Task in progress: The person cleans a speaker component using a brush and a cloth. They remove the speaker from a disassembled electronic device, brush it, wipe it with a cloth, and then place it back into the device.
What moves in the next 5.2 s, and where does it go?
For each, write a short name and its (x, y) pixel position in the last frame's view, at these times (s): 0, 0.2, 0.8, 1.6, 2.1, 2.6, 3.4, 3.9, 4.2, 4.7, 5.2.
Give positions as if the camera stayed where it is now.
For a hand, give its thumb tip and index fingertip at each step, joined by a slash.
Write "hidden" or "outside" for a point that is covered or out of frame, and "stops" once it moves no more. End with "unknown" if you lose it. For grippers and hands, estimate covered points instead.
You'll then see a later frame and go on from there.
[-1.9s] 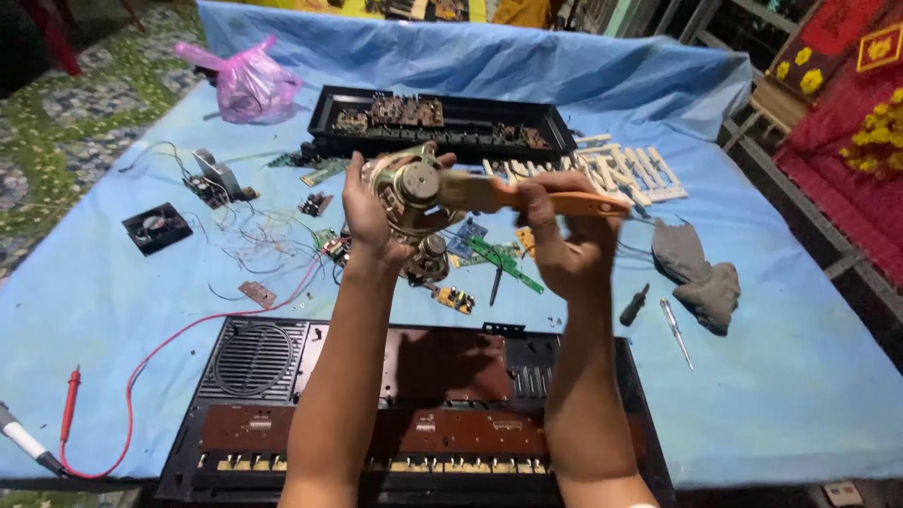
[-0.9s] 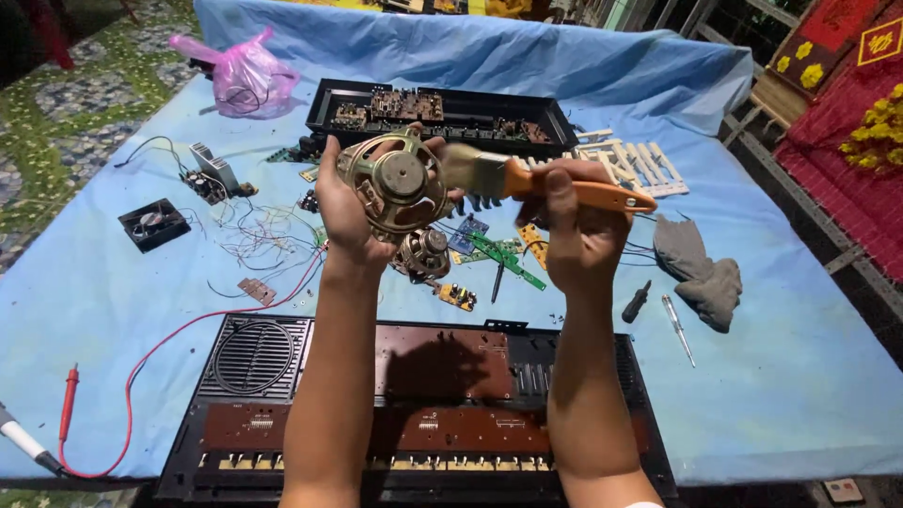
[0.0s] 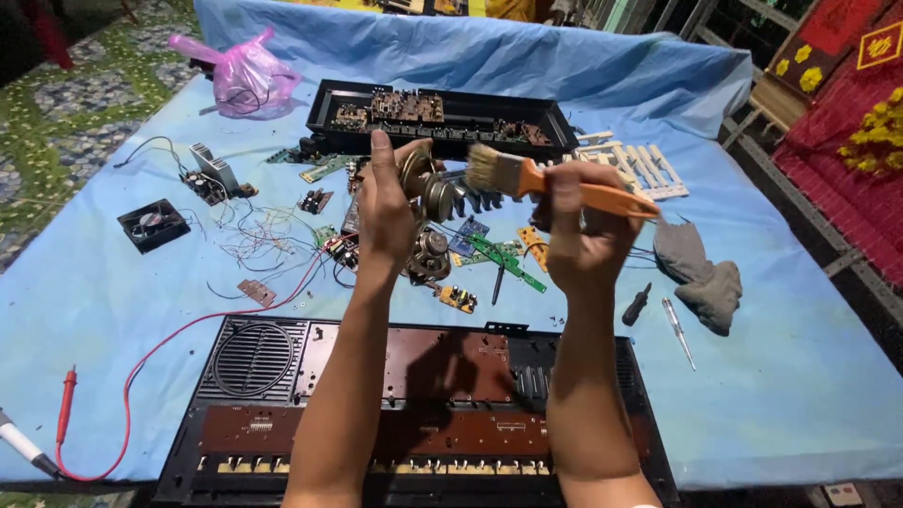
small round metal speaker: (422, 183) (430, 184) (436, 193) (440, 201) (429, 203) (405, 194) (377, 181) (376, 180) (375, 180) (405, 185) (425, 168)
paintbrush with orange handle: (556, 183) (520, 194) (529, 196) (563, 182) (540, 180) (526, 219) (501, 219) (457, 265) (470, 242) (518, 222) (503, 227)
left hand: (377, 135)/(436, 139) (396, 140)/(445, 136) (407, 150)/(469, 148) (402, 151)/(471, 151) (374, 141)/(456, 150) (332, 139)/(420, 136) (299, 143)/(382, 123) (304, 155)/(373, 121) (301, 157)/(374, 123) (336, 153)/(404, 130) (360, 140)/(414, 135)
right hand: (561, 178)/(548, 176) (523, 184)/(507, 184) (534, 179)/(516, 186) (578, 169)/(563, 168) (547, 179)/(533, 172) (510, 216)/(495, 219) (490, 224)/(477, 221) (455, 267)/(441, 269) (450, 241)/(438, 243) (505, 193)/(488, 186) (465, 197)/(466, 154)

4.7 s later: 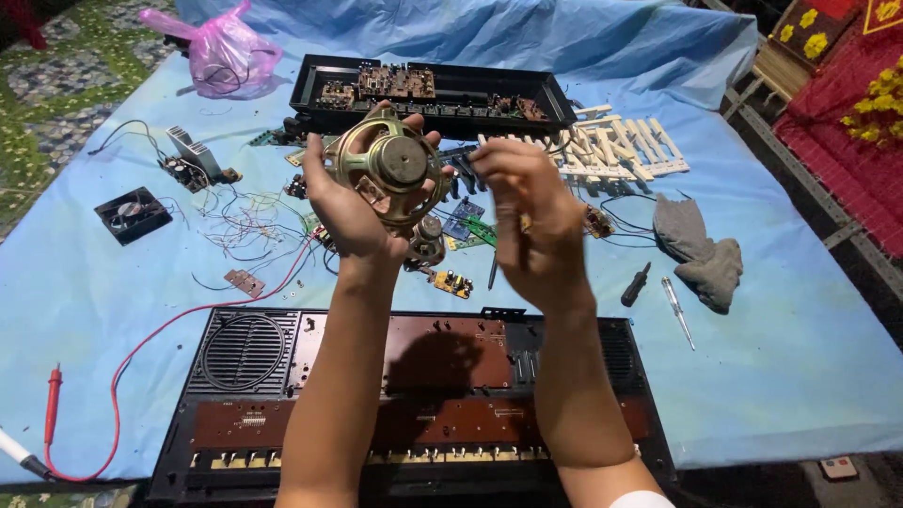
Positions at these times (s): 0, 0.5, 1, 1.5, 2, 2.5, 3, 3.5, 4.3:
small round metal speaker: (391, 169) (410, 150) (409, 185) (394, 182) (413, 180) (395, 180) (371, 177) (394, 175) (389, 173)
paintbrush with orange handle: (511, 209) (495, 214) (482, 218) (468, 225) (493, 217) (476, 223) (541, 198) (460, 198) (477, 199)
left hand: (313, 136)/(387, 108) (338, 121)/(398, 114) (330, 135)/(413, 111) (307, 155)/(371, 99) (299, 139)/(422, 108) (300, 157)/(388, 109) (276, 153)/(354, 118) (297, 156)/(308, 146) (273, 140)/(369, 135)
right hand: (496, 177)/(477, 170) (454, 181)/(454, 135) (442, 181)/(439, 211) (434, 182)/(429, 215) (453, 176)/(460, 200) (435, 181)/(454, 206) (575, 135)/(526, 155) (454, 202)/(438, 203) (501, 166)/(474, 188)

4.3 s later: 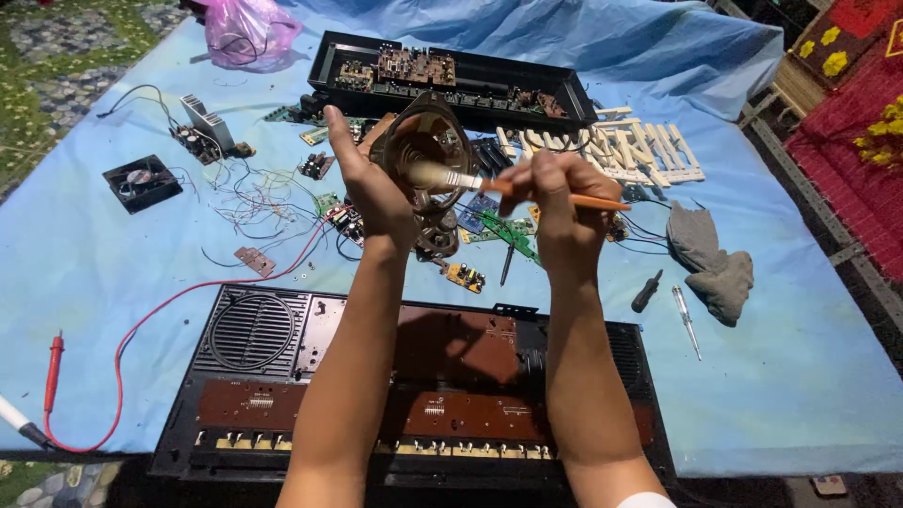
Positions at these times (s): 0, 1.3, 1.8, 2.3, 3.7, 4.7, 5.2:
small round metal speaker: (423, 155) (438, 165) (439, 163) (433, 157) (444, 167) (430, 157) (446, 179)
paintbrush with orange handle: (515, 189) (538, 183) (540, 210) (537, 206) (527, 182) (574, 160) (581, 246)
left hand: (310, 111)/(405, 115) (350, 101)/(445, 125) (357, 111)/(427, 118) (343, 113)/(422, 115) (369, 103)/(445, 130) (348, 105)/(413, 115) (384, 113)/(463, 136)
right hand: (545, 156)/(513, 178) (561, 161)/(539, 184) (553, 174)/(527, 203) (539, 172)/(518, 203) (571, 173)/(540, 189) (606, 143)/(585, 160) (571, 250)/(573, 244)

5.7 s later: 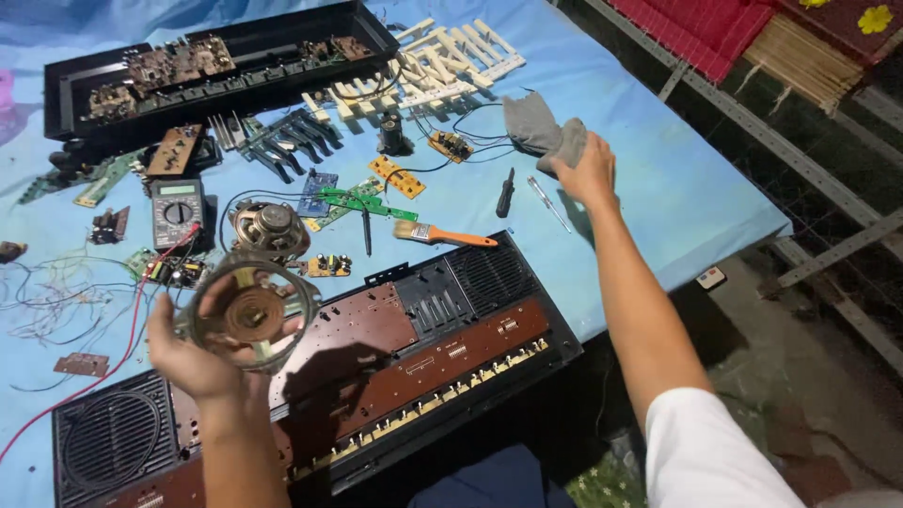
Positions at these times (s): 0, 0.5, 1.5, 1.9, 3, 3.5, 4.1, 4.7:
small round metal speaker: (254, 313) (339, 280) (337, 299) (349, 324) (343, 318) (392, 350) (358, 352) (359, 359)
crumpled grey cloth: (564, 148) (517, 123) (397, 286) (368, 309) (391, 303) (420, 310) (394, 327) (395, 355)
left hand: (155, 305)/(225, 281) (268, 240)/(298, 232) (242, 299)/(333, 248) (319, 327)/(325, 293) (331, 335)/(315, 305) (343, 343)/(371, 307) (317, 359)/(339, 328) (331, 388)/(347, 344)
right hand: (553, 160)/(587, 131) (519, 161)/(536, 129) (416, 277)/(403, 261) (377, 288)/(375, 255) (416, 282)/(414, 274) (413, 309)/(403, 279) (401, 313)/(398, 287) (382, 334)/(380, 320)

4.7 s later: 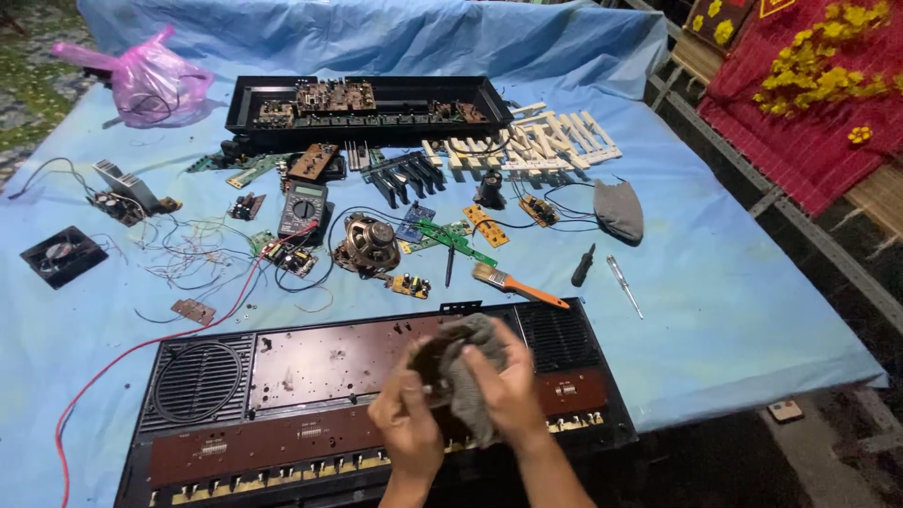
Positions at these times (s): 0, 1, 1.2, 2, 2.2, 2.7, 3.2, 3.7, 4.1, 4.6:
small round metal speaker: (437, 364) (415, 394) (406, 391) (459, 391) (454, 393) (454, 378) (516, 365) (557, 332) (555, 322) (566, 320)
crumpled grey cloth: (473, 370) (463, 421) (449, 426) (484, 387) (562, 331) (674, 279) stops
left hand: (413, 379)/(430, 349) (352, 361)/(395, 376) (362, 365)/(400, 358) (422, 364)/(461, 355) (410, 361)/(443, 350) (409, 360)/(432, 346) (471, 331)/(487, 319) (490, 382)/(482, 365) (488, 399)/(484, 365) (517, 381)/(502, 348)
right hand: (462, 349)/(462, 336) (430, 413)/(445, 371) (434, 384)/(423, 365) (494, 332)/(485, 329) (584, 298)/(575, 279) (527, 373)/(533, 321) (521, 390)/(532, 346) (550, 329)/(579, 328) (550, 323)/(579, 323) (562, 321)/(588, 321)

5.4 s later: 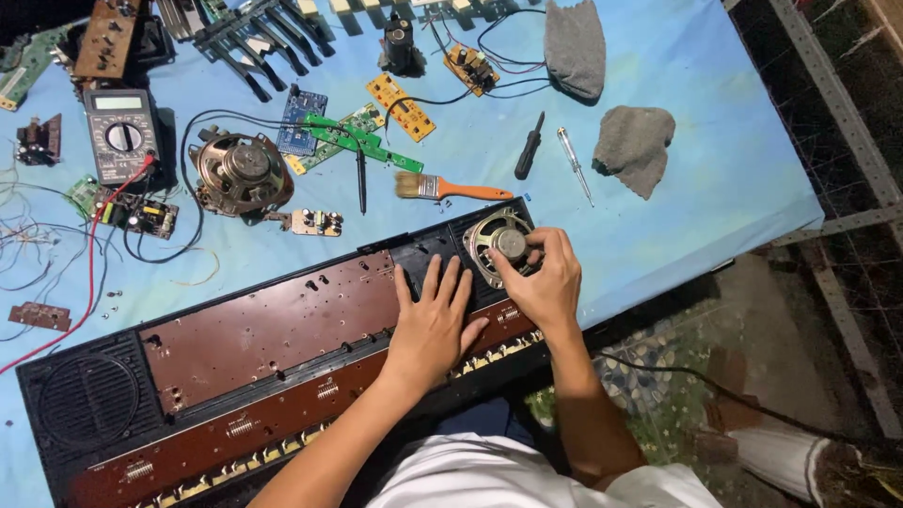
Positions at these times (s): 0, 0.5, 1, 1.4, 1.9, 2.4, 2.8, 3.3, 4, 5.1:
left hand: (488, 321)/(469, 276) (495, 323)/(477, 273) (495, 323)/(480, 275) (495, 323)/(480, 276) (495, 323)/(479, 275) (495, 323)/(481, 275) (494, 322)/(480, 274) (488, 336)/(475, 286) (449, 376)/(426, 315) (419, 294)/(420, 254)
right hand: (496, 254)/(528, 244) (496, 254)/(528, 244) (497, 256)/(528, 243) (498, 258)/(528, 244) (497, 257)/(529, 244) (497, 257)/(527, 244) (497, 257)/(528, 242) (551, 258)/(559, 248) (549, 283)/(551, 267) (518, 272)/(515, 261)

